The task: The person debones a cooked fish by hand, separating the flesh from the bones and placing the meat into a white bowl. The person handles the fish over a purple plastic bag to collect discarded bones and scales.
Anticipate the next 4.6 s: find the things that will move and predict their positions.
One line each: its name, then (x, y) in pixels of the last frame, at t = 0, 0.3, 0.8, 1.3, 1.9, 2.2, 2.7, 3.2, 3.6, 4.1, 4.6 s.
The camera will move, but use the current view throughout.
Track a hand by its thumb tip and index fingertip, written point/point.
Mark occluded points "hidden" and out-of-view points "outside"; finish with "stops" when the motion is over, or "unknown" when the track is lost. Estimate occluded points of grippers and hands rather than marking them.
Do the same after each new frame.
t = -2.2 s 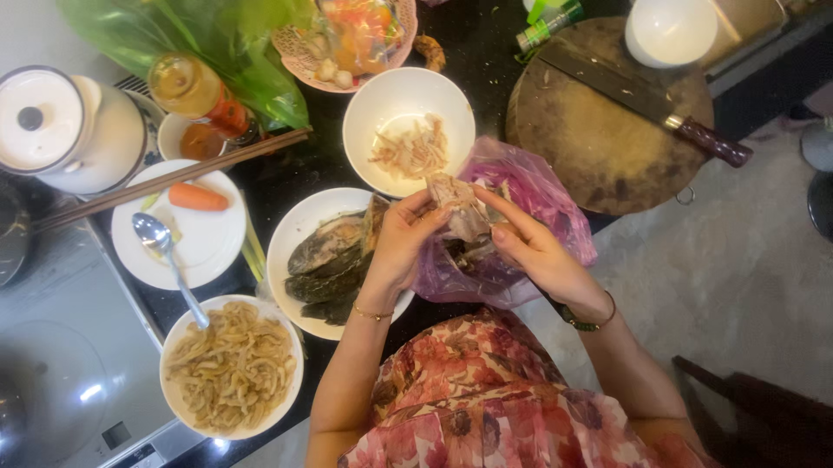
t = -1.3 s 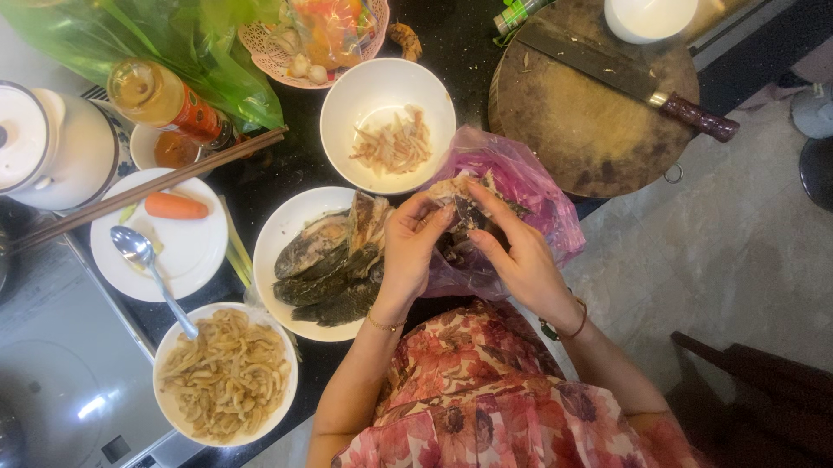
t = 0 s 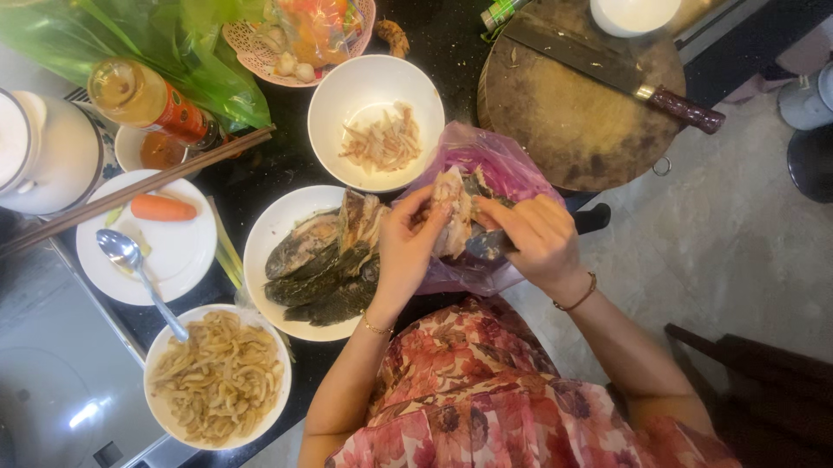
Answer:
black-handled knife: (534, 234) (532, 233) (535, 233) (534, 232) (536, 235) (531, 235) (528, 233) (527, 228) (531, 217) (514, 215) (515, 215)
left hand: (445, 209)/(446, 186) (448, 211)/(449, 190) (449, 213)/(451, 192) (460, 221)/(459, 197) (451, 221)/(445, 189) (455, 221)/(450, 193) (453, 223)/(455, 197) (449, 227)/(454, 199) (439, 226)/(447, 198) (447, 224)/(451, 195) (447, 225)/(450, 196)

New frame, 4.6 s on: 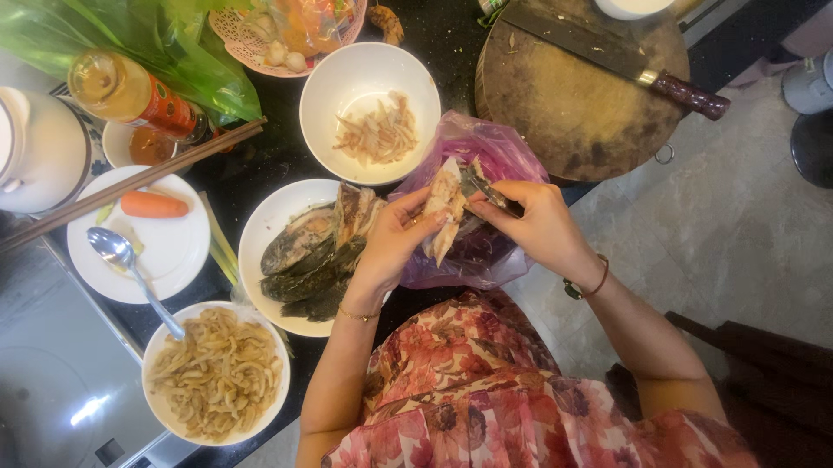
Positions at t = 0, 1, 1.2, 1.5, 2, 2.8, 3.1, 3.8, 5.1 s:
black-handled knife: (512, 207) (522, 207) (530, 203) (523, 211) (515, 206) (511, 207) (516, 214) (524, 208) (523, 225)
left hand: (443, 218)/(446, 188) (437, 221)/(444, 193) (427, 215)/(435, 188) (438, 217)/(444, 188) (442, 217)/(447, 191) (445, 218)/(451, 195) (453, 206)/(455, 194) (439, 197)/(448, 178) (450, 200)/(456, 184)
right hand: (478, 208)/(475, 199) (491, 206)/(497, 198) (502, 202)/(499, 195) (484, 208)/(484, 189) (480, 201)/(475, 192) (476, 203)/(478, 194) (472, 212)/(473, 198) (485, 201)/(481, 190) (488, 217)/(474, 198)

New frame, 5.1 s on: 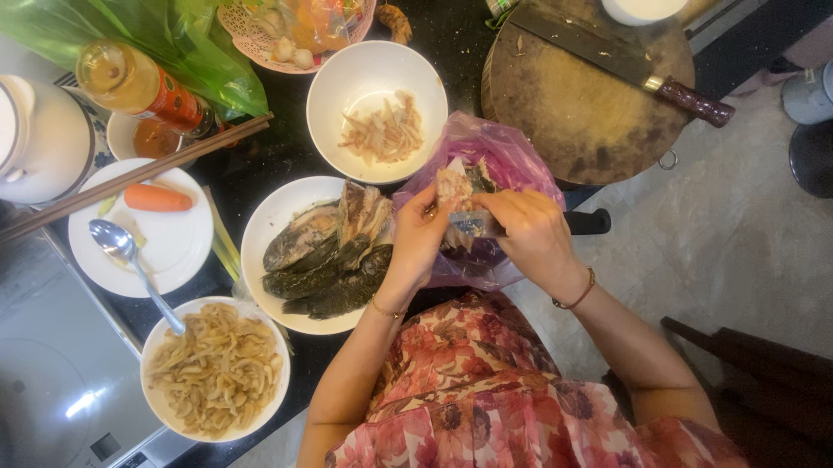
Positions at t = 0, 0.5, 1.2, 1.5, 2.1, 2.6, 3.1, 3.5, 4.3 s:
piece of cooked fish: (456, 199) (455, 202) (450, 200) (438, 196) (451, 201) stops
black-handled knife: (528, 225) (528, 221) (525, 211) (544, 216) (525, 211) (523, 208) (530, 221) (531, 227) (522, 221)
left hand: (454, 199)/(461, 183) (463, 205)/(464, 186) (452, 197)/(454, 180) (435, 189)/(439, 174) (451, 200)/(452, 178) (454, 200)/(459, 180) (457, 199)/(458, 178) (457, 203)/(456, 180) (465, 209)/(459, 182)
right hand: (493, 217)/(480, 197) (488, 223)/(481, 200) (489, 210)/(493, 187) (493, 205)/(516, 201) (475, 207)/(477, 191) (478, 207)/(480, 190) (493, 215)/(479, 198) (495, 220)/(478, 203) (477, 228)/(485, 212)

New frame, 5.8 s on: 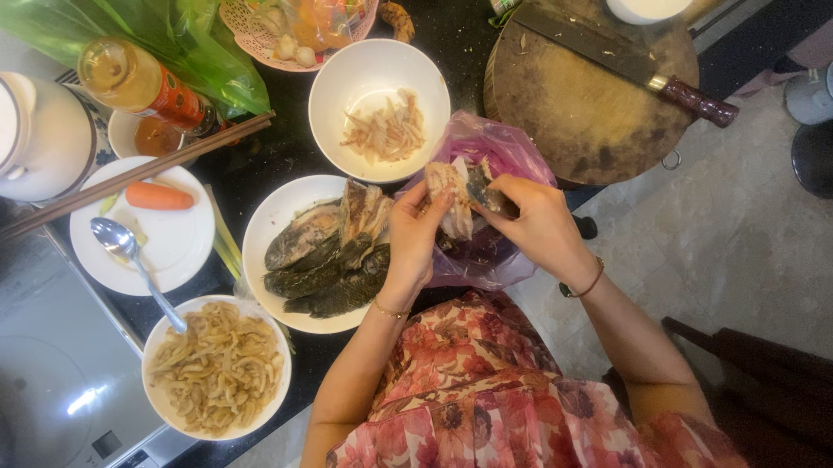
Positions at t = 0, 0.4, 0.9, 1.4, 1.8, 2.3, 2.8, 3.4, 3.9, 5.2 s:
piece of cooked fish: (449, 199) (453, 199) (455, 201) (455, 193) (457, 195) (454, 197) (441, 192) (440, 190) (440, 191) (361, 194)
black-handled knife: (530, 211) (524, 209) (527, 212) (533, 221) (528, 220) (522, 217) (524, 209) (515, 246) (519, 253) (514, 186)
left hand: (449, 194)/(452, 176) (453, 196)/(454, 178) (456, 195)/(459, 179) (459, 197)/(458, 179) (462, 199)/(462, 178) (462, 205)/(462, 190) (443, 190)/(443, 173) (435, 188)/(437, 173) (433, 192)/(433, 176) (349, 195)/(348, 177)
right hand: (479, 207)/(489, 195) (481, 210)/(480, 189) (502, 214)/(482, 192) (497, 215)/(481, 195) (491, 221)/(479, 204) (477, 224)/(482, 200) (489, 205)/(496, 190) (477, 217)/(473, 173) (479, 219)/(465, 184) (468, 186)/(451, 166)

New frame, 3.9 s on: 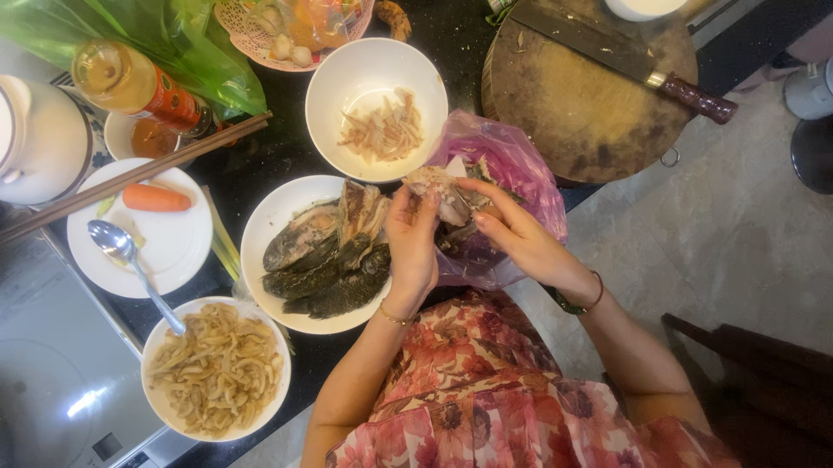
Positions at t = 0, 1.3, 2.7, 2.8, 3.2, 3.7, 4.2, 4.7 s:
piece of cooked fish: (439, 192) (360, 195) (434, 202) (434, 203) (437, 200) (438, 188) (428, 190) (426, 190)
black-handled knife: (518, 254) (513, 187) (520, 236) (495, 227) (495, 227) (504, 244) (493, 238) (493, 238)
left hand: (432, 193)/(432, 177) (348, 197)/(347, 178) (428, 195)/(431, 172) (430, 197)/(433, 174) (432, 197)/(434, 172) (426, 194)/(429, 172) (425, 195)/(424, 181) (424, 191)/(424, 184)
right hand: (478, 220)/(464, 185) (467, 186)/(450, 167) (468, 232)/(452, 189) (469, 230)/(452, 190) (471, 232)/(458, 184) (460, 232)/(458, 182) (456, 223)/(450, 180) (459, 220)/(448, 181)

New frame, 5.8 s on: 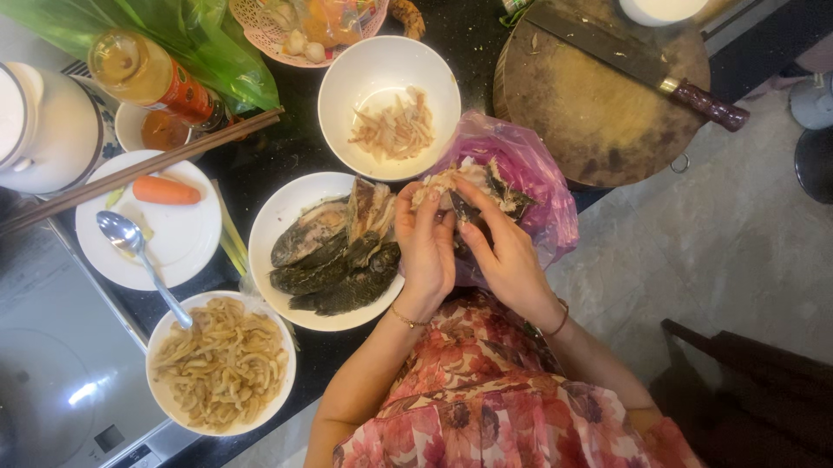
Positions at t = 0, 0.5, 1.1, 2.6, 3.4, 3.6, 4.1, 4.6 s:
piece of cooked fish: (440, 192) (440, 191) (440, 192) (475, 216) (474, 210) (473, 211) (470, 211) (475, 204)
black-handled knife: (488, 235) (492, 238) (507, 252) (556, 236) (546, 210) (545, 212) (530, 207) (535, 208)
left hand: (431, 197)/(420, 183) (431, 198)/(419, 185) (435, 199)/(423, 189) (458, 202)/(455, 181) (470, 217)/(461, 172) (470, 219)/(462, 178) (472, 207)/(465, 174) (463, 202)/(464, 179)
right hand: (465, 225)/(464, 180) (463, 228)/(465, 180) (463, 228)/(459, 183) (530, 199)/(514, 193) (522, 201)/(519, 192) (510, 202)/(538, 178) (519, 207)/(512, 165) (529, 198)/(533, 153)

